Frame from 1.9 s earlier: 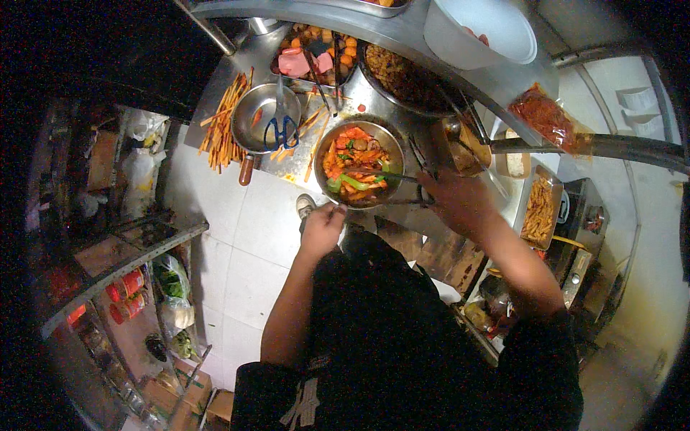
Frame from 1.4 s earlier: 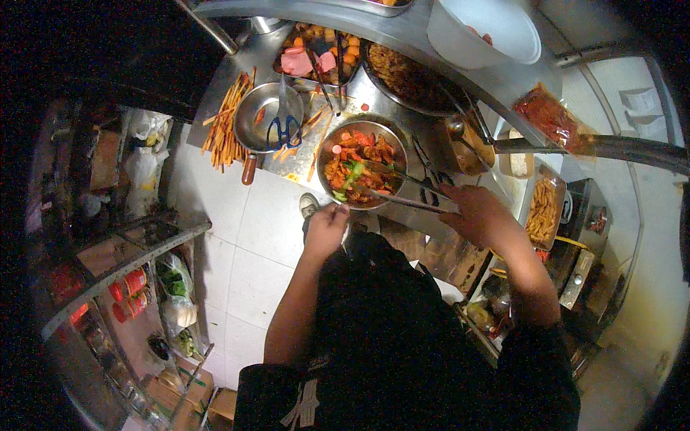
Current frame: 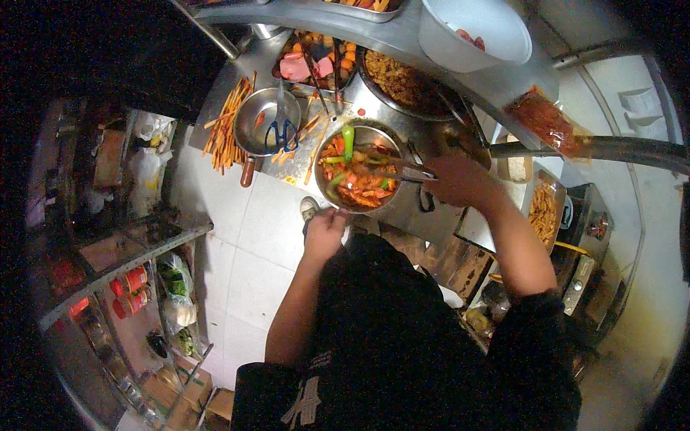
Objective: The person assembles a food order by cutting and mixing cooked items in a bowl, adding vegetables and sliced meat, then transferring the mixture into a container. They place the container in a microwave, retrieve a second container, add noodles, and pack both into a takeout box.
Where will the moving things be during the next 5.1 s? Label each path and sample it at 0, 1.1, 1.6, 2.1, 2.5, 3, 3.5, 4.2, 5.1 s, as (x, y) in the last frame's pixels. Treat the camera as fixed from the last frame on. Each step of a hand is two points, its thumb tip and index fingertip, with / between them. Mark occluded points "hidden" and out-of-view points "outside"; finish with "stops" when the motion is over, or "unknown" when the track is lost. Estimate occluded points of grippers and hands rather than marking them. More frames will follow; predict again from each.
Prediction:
steel mixing pot with handle: (359, 166) (359, 168) (344, 191) (308, 219) (286, 218) (283, 187) (330, 162) (351, 154) (317, 146)
metal tongs: (397, 169) (368, 204) (328, 249) (328, 249) (328, 249) (324, 227) (360, 174) (390, 183) (423, 192)
kraft paper rice container: (514, 159) (514, 159) (514, 159) (529, 174) (465, 273) (380, 173) stops
left hand: (343, 210)/(340, 222) (341, 206)/(342, 222) (329, 236)/(336, 261) (304, 270)/(317, 291) (271, 266)/(279, 290) (265, 237)/(269, 259) (316, 214)/(305, 225) (329, 204)/(316, 212) (306, 210)/(295, 215)
right hand: (438, 189)/(436, 166) (398, 224)/(406, 188) (520, 201)/(516, 206) (530, 196)/(525, 190) (454, 304)/(449, 286) (357, 229)/(366, 210) (400, 211)/(395, 170) (415, 212)/(420, 169) (448, 218)/(444, 184)

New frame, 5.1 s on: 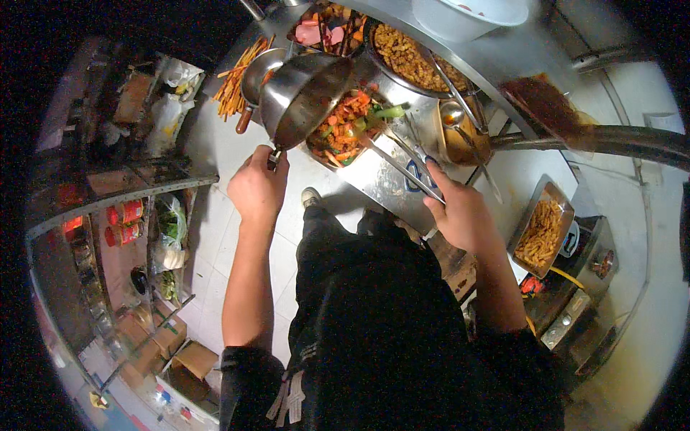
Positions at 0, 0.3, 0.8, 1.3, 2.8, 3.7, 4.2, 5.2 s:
steel mixing pot with handle: (304, 99) (295, 105) (274, 107) (267, 111) (257, 126) (269, 107) (260, 120) (450, 234)
metal tongs: (405, 164) (386, 161) (435, 143) (407, 141) (399, 142) (381, 152) (382, 148) (494, 263)
left hand: (281, 158)/(269, 160) (280, 164)/(269, 167) (271, 168)/(263, 169) (267, 172)/(259, 176) (261, 188)/(255, 191) (261, 170)/(251, 170) (259, 182)/(249, 183) (408, 251)/(397, 251)
right hand: (423, 194)/(426, 158) (414, 197)/(413, 164) (453, 192)/(452, 163) (426, 182)/(428, 157) (429, 177)/(427, 141) (418, 189)/(411, 157) (413, 182)/(407, 149) (511, 310)/(509, 283)

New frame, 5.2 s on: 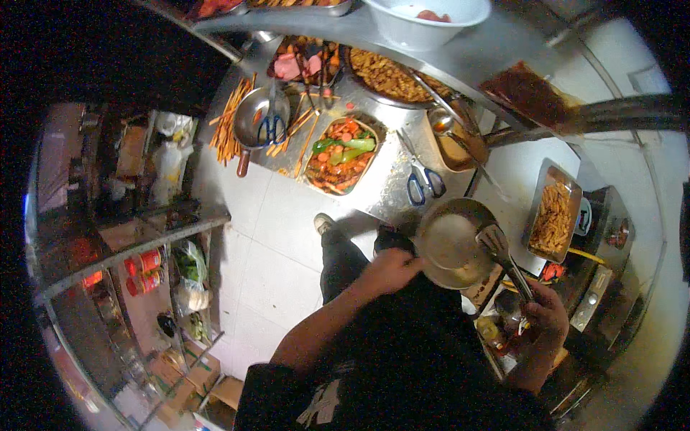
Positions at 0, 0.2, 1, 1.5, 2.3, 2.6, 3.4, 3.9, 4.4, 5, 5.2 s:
steel mixing pot with handle: (458, 242) (495, 219) (505, 186) stops
metal tongs: (507, 262) (523, 259) (494, 202) (501, 220) (501, 220) (501, 220) (501, 220) (501, 220) (501, 220) hidden hidden
silver foil pouch: hidden hidden hidden hidden (592, 243) (615, 159) (634, 202) (573, 256) (418, 194) (403, 181) (401, 181)
left hand: (422, 265)/(412, 266) (473, 245)/(459, 239) (304, 234)/(317, 247) (284, 233)/(282, 232) (370, 211)/(351, 187) (406, 232)/(399, 215) (428, 240)/(413, 246) (358, 234)/(353, 254) (376, 229)/(375, 202) (379, 231)/(379, 190) (381, 233)/(382, 190)
right hand: (530, 305)/(526, 278) (521, 299)/(529, 278) (490, 233)/(508, 223) unknown

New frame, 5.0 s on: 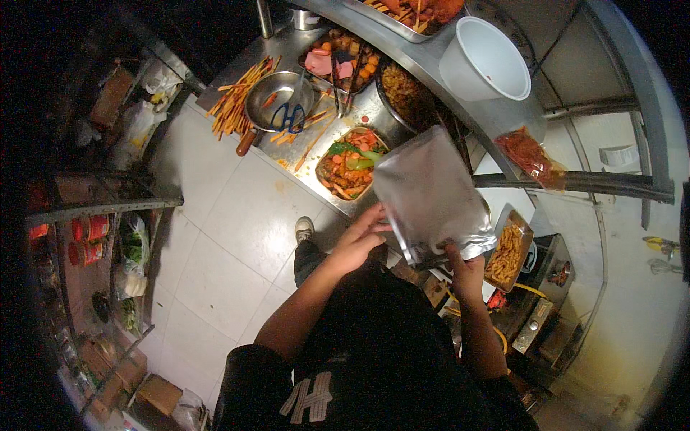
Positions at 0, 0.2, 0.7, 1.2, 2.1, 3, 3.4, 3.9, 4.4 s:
silver foil pouch: (433, 197) (433, 197) (440, 202) (415, 190) (439, 179) (448, 187) (436, 196) (424, 191) (533, 202)
left hand: (380, 239)/(383, 202) (381, 241)/(386, 203) (384, 242)/(388, 207) (367, 235)/(368, 195) (376, 215)/(383, 179) (395, 222)/(399, 188) (381, 242)/(386, 203) (387, 229)/(390, 211) (455, 181)/(458, 151)
right hand: (446, 247)/(448, 241) (449, 250)/(450, 241) (455, 254)/(455, 245) (437, 243)/(439, 230) (446, 235)/(449, 226) (455, 240)/(456, 231) (447, 253)/(449, 240) (426, 250)/(428, 239) (506, 244)/(503, 223)

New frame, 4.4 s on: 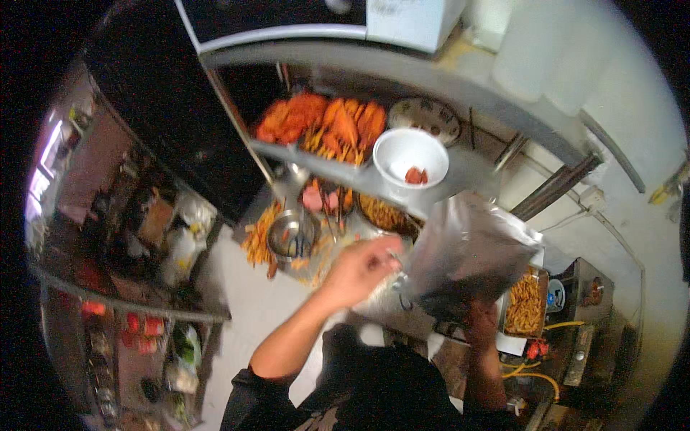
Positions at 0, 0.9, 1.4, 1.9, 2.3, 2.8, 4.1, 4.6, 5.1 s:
black microwave door: (275, 19) (114, 83) (109, 72) (109, 72) (109, 72) (109, 72) (109, 72) hidden hidden
kraft paper container of meat and greens: hidden outside outside outside outside (168, 92) (233, 254) (233, 227) (240, 221)
left hand: (391, 268)/(391, 247) (70, 182)/(76, 168) outside outside unknown
right hand: (479, 297)/(476, 281) (402, 186)/(410, 181) (309, 232)/(313, 218) (287, 154)/(292, 138) (242, 13)/(236, 19) (219, 59)/(230, 48) (252, 250)/(253, 252) (247, 226)/(252, 232) (261, 240)/(254, 240)

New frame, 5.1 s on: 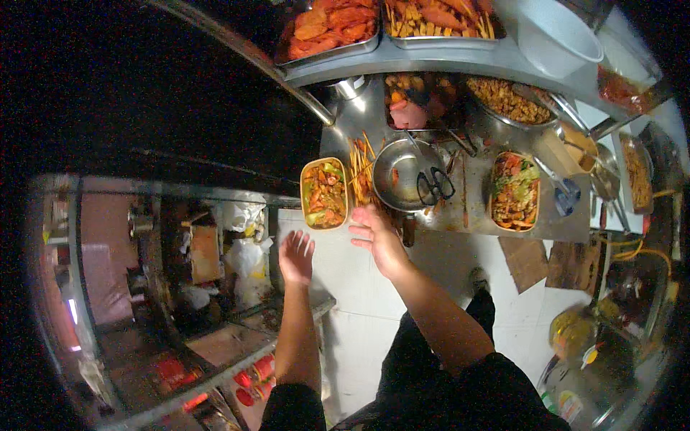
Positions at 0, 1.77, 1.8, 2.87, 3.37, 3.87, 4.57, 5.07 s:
left hand: (284, 241)/(294, 233) outside outside outside unknown
right hand: (373, 203)/(354, 208) outside outside outside unknown

